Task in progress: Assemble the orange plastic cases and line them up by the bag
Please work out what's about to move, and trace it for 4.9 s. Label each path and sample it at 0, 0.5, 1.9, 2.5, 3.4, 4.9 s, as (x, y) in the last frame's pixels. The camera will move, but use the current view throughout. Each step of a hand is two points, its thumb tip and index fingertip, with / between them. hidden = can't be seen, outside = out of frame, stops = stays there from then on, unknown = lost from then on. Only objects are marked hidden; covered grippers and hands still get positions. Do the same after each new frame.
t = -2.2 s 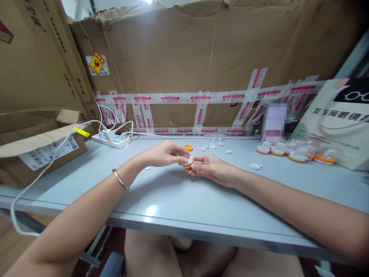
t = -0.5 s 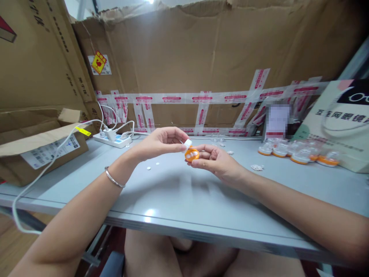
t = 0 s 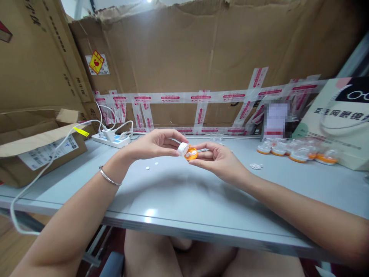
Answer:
white round case housing: (183, 148) (187, 153) (188, 154) (189, 155) (190, 157) (190, 152)
left hand: (181, 155)/(188, 144) (184, 159)/(191, 150) (186, 160)/(191, 149) (187, 161)/(191, 151) (187, 162)/(191, 155) (190, 158)/(195, 155)

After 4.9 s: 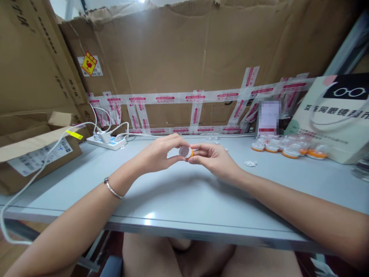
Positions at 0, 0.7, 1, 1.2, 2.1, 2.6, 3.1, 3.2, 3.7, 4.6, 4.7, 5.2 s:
orange round case base: (191, 153) (187, 158) (186, 161) (186, 157) stops
white round case housing: (185, 152) (186, 154) (186, 156) (186, 152) (176, 160) (173, 166) stops
left hand: (185, 158)/(189, 155) (184, 156)/(191, 151) (184, 157)/(193, 151) (184, 153)/(192, 144) (186, 163)/(185, 161) (182, 157)/(184, 159) (183, 158)/(184, 160) (184, 158)/(184, 160) (185, 160)/(188, 161) (189, 157)/(186, 159) (189, 158)/(186, 159) (190, 160)/(188, 162)
right hand: (189, 160)/(183, 149) (189, 157)/(184, 155) (188, 159)/(185, 157) (188, 159)/(184, 152) (187, 165)/(186, 154) (188, 158)/(188, 154) (188, 157)/(189, 153) (188, 157)/(188, 153) (188, 157)/(188, 153) (192, 157)/(188, 152) (192, 157)/(186, 155) (195, 158)/(192, 161)

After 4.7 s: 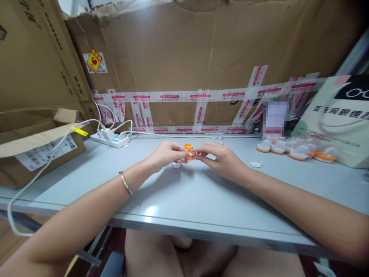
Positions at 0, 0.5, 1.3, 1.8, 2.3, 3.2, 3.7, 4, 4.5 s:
white round case housing: (176, 165) (176, 165) (176, 165) (176, 165) (176, 165) (176, 165) (177, 161) (187, 153) (190, 153)
left hand: (194, 157)/(191, 159) (195, 160)/(193, 161) (197, 160)/(196, 162) (197, 157)/(195, 160) (196, 157)/(194, 159) (195, 154)/(194, 155) (183, 169)/(184, 160) (186, 157)/(191, 150) (192, 159)/(193, 150)
right hand: (197, 156)/(190, 154) (199, 157)/(196, 161) (201, 159)/(200, 161) (202, 160)/(199, 159) (201, 158)/(199, 161) (197, 158)/(193, 148) (197, 160)/(193, 152) (196, 157)/(193, 151) (195, 159)/(190, 152)

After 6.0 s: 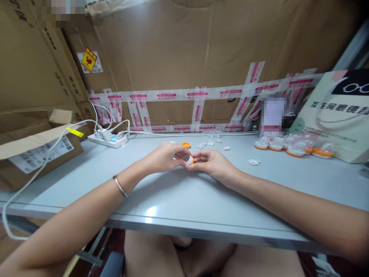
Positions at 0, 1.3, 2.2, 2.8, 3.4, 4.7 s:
orange round case base: (192, 162) (183, 164) (189, 166) stops
white perforated disc: (253, 162) (248, 159) (196, 141) (187, 138) (186, 144) (193, 147)
left hand: (188, 164)/(193, 159) (184, 166)/(187, 162) (193, 149)/(194, 148) (183, 143)/(184, 143) (183, 148)/(184, 149) (190, 151)/(190, 154)
right hand: (188, 169)/(188, 159) (249, 168)/(250, 161) (194, 145)/(193, 151) (204, 144)/(201, 140) (201, 145)/(200, 147) (194, 152)/(193, 146)

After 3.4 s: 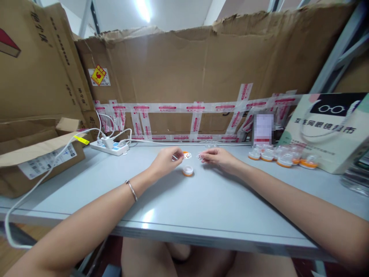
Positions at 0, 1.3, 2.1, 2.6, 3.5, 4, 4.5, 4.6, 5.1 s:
white perforated disc: (187, 155) (193, 158) (192, 160) (191, 154) (191, 156) (193, 155) stops
small white gear: (201, 157) (195, 158) (193, 160) (191, 153) (191, 155) (193, 155) hidden hidden hidden
small white gear: hidden hidden hidden hidden (205, 147) (201, 148) (196, 156) stops
left hand: (184, 158)/(184, 159) (190, 161)/(190, 163) (191, 161)/(190, 160) (188, 155)/(186, 155) (188, 157)/(186, 157) (189, 157)/(189, 157) stops
right hand: (200, 155)/(199, 156) (194, 161)/(192, 156) (191, 162)/(197, 160) (203, 157)/(196, 154) (205, 147)/(208, 144) (202, 149)/(203, 147) (197, 155)/(198, 156) stops

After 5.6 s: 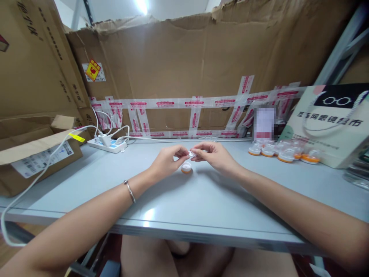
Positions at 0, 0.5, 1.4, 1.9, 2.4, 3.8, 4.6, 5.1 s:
white perforated disc: (191, 155) (189, 154) (187, 157) (186, 163) stops
left hand: (190, 157)/(189, 157) (189, 156)/(187, 156) (190, 171)/(186, 163) (191, 172)/(187, 167) (192, 171)/(187, 167) (191, 170)/(189, 166) stops
right hand: (190, 151)/(191, 152) (191, 156)/(189, 153) (193, 156)/(189, 157) (193, 162)/(185, 166) (190, 161)/(185, 165) (188, 160)/(185, 162) (218, 142)/(213, 137) (218, 140)/(217, 139)

